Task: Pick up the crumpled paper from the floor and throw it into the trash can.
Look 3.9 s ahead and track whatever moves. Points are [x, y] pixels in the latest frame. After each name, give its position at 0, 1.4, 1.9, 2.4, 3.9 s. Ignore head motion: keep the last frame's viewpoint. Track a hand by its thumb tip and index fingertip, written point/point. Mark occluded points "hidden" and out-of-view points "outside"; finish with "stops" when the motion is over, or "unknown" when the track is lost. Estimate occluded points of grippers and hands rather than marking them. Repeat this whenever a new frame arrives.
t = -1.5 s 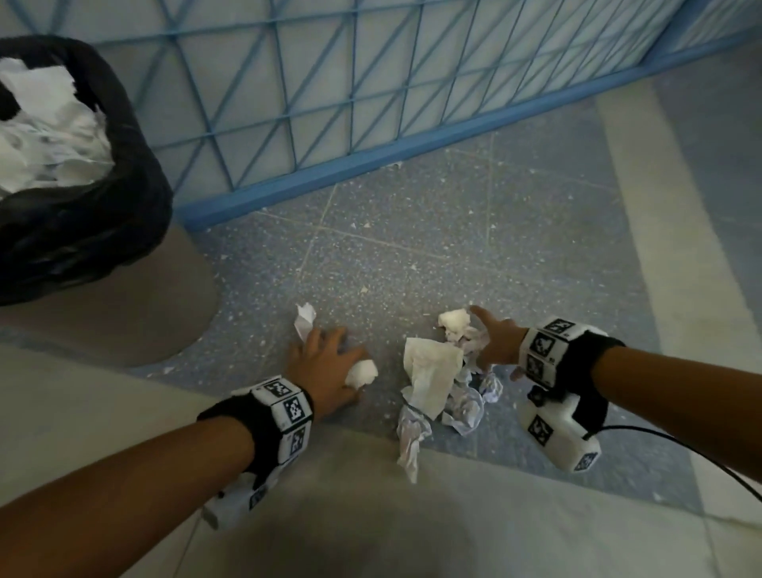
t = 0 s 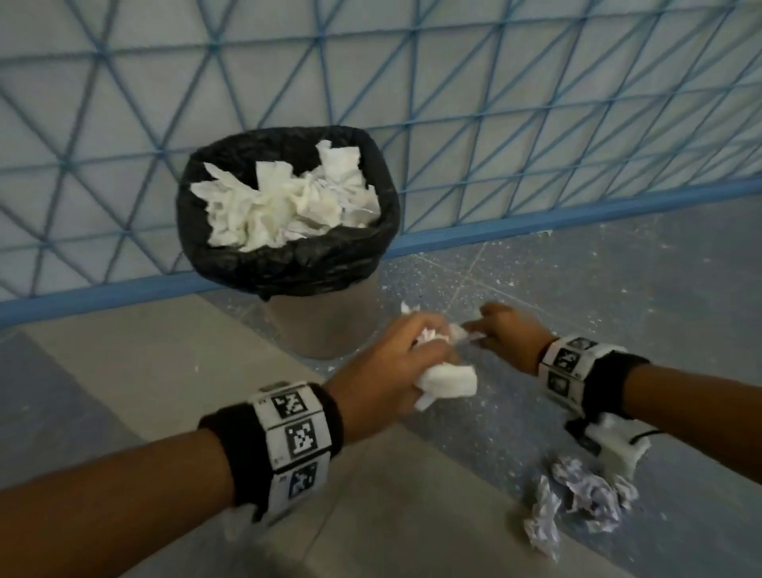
white crumpled paper bunch: [443, 372] [293, 209] [306, 206] hidden hidden
grayish crumpled paper bunch: [581, 501] [581, 501] [581, 501] [581, 501] [295, 209]
left hand: [444, 383]/[450, 368] [254, 240]/[265, 227] [286, 239]/[294, 222] [497, 383]/[531, 368] [260, 221]/[257, 214]
right hand: [471, 341]/[456, 327] [320, 207]/[306, 210] [320, 209]/[320, 214] [553, 349]/[536, 334] [314, 221]/[295, 185]

